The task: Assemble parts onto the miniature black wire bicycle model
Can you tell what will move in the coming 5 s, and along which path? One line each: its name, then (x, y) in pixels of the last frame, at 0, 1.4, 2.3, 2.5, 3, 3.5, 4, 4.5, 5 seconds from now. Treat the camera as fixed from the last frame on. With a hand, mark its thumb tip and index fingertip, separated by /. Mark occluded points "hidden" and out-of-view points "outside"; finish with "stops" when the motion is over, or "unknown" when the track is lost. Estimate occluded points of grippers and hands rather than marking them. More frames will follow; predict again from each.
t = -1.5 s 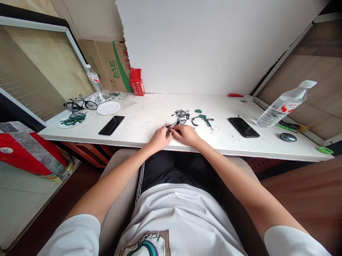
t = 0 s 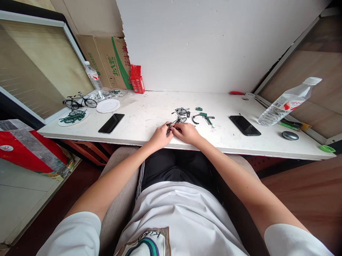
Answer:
left hand: (171, 131)/(175, 126) (171, 131)/(174, 126) (171, 124)/(172, 124) (169, 123)/(171, 124) (171, 125)/(170, 123) stops

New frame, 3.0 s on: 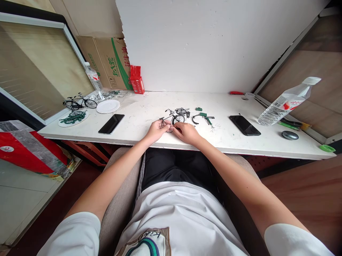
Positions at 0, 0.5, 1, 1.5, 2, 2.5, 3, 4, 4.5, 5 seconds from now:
left hand: (171, 125)/(170, 123) (171, 125)/(169, 123) (170, 125)/(169, 123) (171, 126)/(171, 125) (171, 127)/(172, 126) (170, 127)/(172, 126) (169, 128)/(172, 127) (169, 122)/(169, 122) (165, 117)/(167, 120) (164, 117)/(167, 119)
right hand: (172, 128)/(176, 132) (172, 128)/(177, 133) (172, 128)/(176, 133) (171, 128)/(176, 133) (171, 128)/(175, 132) (171, 128)/(175, 132) (171, 128)/(175, 133) (175, 125)/(174, 125) (177, 123)/(174, 123) (177, 125)/(169, 120)

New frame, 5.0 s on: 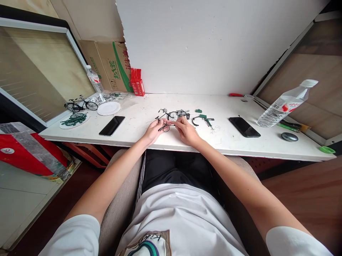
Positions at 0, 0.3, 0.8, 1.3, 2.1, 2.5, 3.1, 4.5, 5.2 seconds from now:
left hand: (164, 119)/(167, 121) (165, 120)/(167, 120) (167, 122)/(167, 121) stops
right hand: (177, 126)/(169, 122) (177, 125)/(171, 123) (176, 125)/(171, 124) (176, 125)/(172, 124) (175, 127)/(172, 126) (173, 128)/(176, 131) (175, 129)/(175, 128) (175, 130)/(175, 129) (179, 124)/(180, 127)

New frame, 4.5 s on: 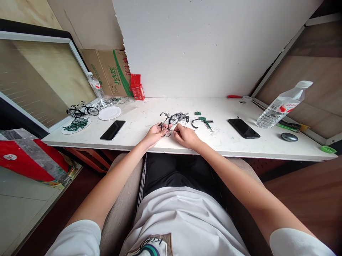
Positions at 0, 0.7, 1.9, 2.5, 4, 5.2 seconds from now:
right hand: (175, 133)/(175, 132) (179, 127)/(179, 130) (173, 132)/(173, 134) (187, 112)/(186, 113) (170, 128)/(170, 129) (169, 129)/(171, 129)

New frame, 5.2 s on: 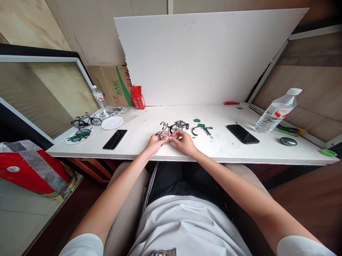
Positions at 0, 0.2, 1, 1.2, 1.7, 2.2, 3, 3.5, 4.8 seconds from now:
small black plastic bicycle part: hidden hidden hidden hidden hidden hidden (189, 130) (189, 130) (169, 140)
right hand: (169, 138)/(172, 137) (170, 138)/(171, 138) (171, 139)/(169, 138) (170, 139)/(167, 138) (170, 141)/(167, 137) (189, 131)/(184, 124) (189, 132)/(188, 134) (192, 131)/(191, 127) (171, 145)/(167, 146)

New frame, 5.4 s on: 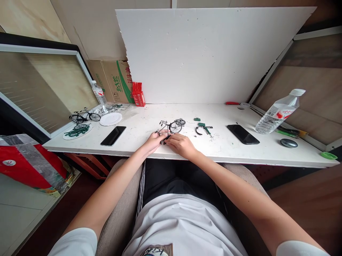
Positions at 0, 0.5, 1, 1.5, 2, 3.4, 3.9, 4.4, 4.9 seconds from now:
right hand: (169, 143)/(164, 143) (173, 137)/(165, 138) (172, 136)/(168, 139) (169, 139)/(170, 139) (169, 137)/(169, 137) (172, 135)/(172, 133) stops

